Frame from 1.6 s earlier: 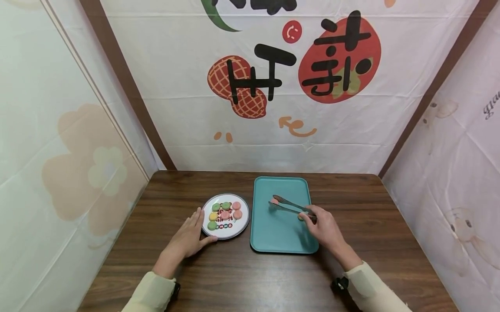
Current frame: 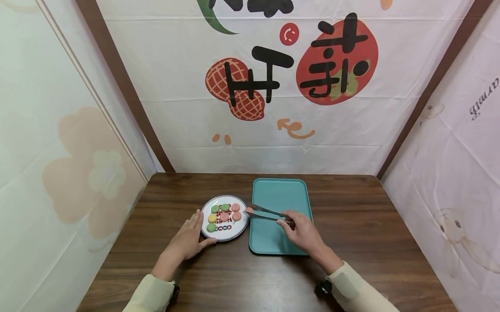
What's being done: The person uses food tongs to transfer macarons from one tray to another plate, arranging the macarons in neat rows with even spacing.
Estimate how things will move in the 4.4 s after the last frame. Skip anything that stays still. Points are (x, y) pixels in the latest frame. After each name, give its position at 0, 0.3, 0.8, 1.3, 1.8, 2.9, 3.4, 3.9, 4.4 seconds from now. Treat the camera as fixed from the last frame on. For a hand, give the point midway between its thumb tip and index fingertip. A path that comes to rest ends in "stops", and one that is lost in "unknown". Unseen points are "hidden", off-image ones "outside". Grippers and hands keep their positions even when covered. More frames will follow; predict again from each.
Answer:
metal food tongs: (270, 215) (265, 216) (257, 218) (250, 222) (247, 224) stops
pink macaron: (250, 211) (245, 212) (237, 215) (231, 219) (227, 223) (225, 225) stops
right hand: (268, 219) (263, 219) (256, 221) (250, 223) (245, 226) stops

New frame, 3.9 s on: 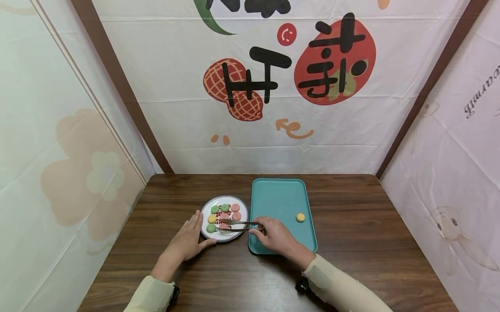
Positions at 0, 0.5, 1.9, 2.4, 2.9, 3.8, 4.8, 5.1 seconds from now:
metal food tongs: (242, 226) (243, 224) (276, 217) (285, 216) (294, 215) (314, 215) (319, 219) (319, 218)
right hand: (240, 228) (241, 226) (274, 220) (284, 220) (293, 219) (313, 219) (317, 224) (318, 224)

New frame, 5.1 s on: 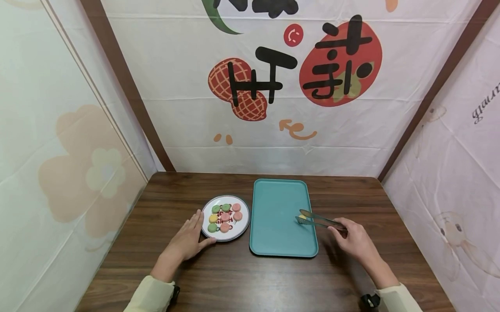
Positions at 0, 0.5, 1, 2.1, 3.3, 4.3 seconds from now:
metal food tongs: (321, 220) (322, 221) (321, 220) (311, 219) (292, 217) (276, 218)
yellow macaron: (302, 217) (303, 217) (301, 216) (292, 215) (272, 214) (256, 215)
right hand: (320, 226) (320, 226) (320, 226) (309, 224) (291, 222) (274, 221)

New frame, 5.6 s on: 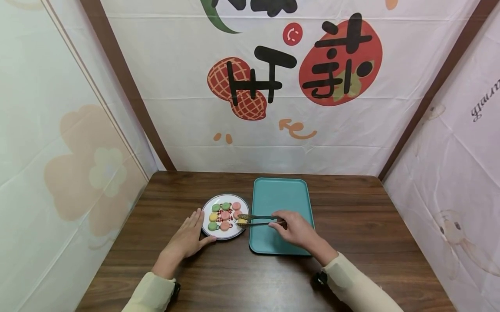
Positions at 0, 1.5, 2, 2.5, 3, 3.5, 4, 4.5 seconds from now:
metal food tongs: (260, 220) (256, 221) (255, 221) (255, 221) (255, 221) (256, 219) (263, 217) (271, 214)
right hand: (259, 221) (253, 221) (252, 221) (252, 221) (252, 221) (255, 219) (262, 218) (269, 217)

